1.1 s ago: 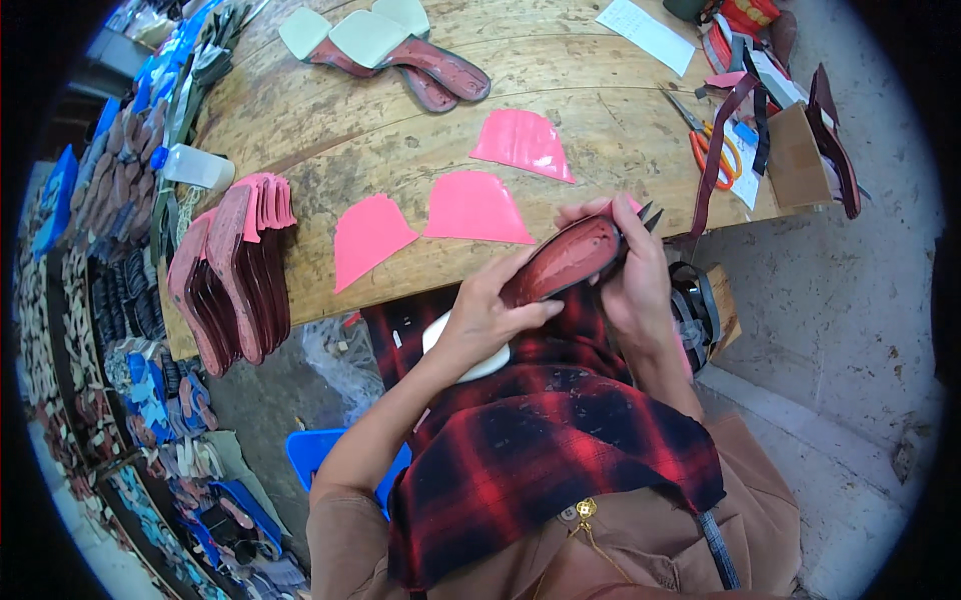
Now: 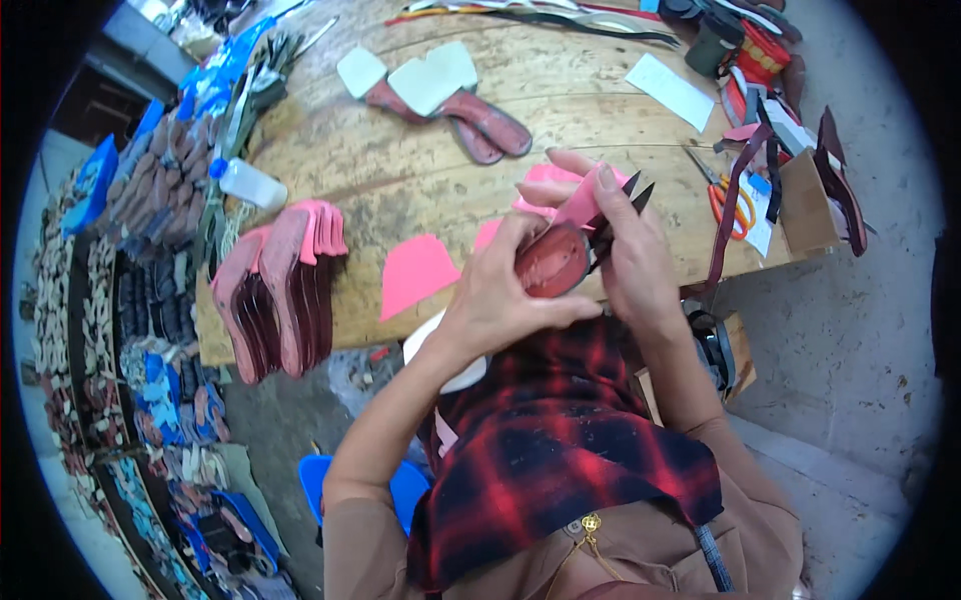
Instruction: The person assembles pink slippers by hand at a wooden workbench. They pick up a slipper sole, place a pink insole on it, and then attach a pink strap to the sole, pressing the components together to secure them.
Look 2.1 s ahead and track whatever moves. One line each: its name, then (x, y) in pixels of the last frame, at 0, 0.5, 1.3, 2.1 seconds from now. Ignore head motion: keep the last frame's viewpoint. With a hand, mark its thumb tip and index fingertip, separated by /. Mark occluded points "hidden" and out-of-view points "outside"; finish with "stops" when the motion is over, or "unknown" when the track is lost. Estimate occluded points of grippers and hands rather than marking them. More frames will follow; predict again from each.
maroon slipper sole with white forepart: (514, 297) (478, 311) (580, 310) (627, 263)
pink strap strip: (589, 198) (635, 288) (632, 259) (603, 248)
small black snips: (625, 207) (681, 298) (659, 290) (640, 318)
left hand: (587, 314)/(542, 224) (558, 323)/(541, 245) (567, 189)/(562, 172) (599, 335)/(594, 258)
right hand: (608, 164)/(564, 167) (667, 273)/(641, 282) (628, 268)/(604, 258) (660, 275)/(609, 240)

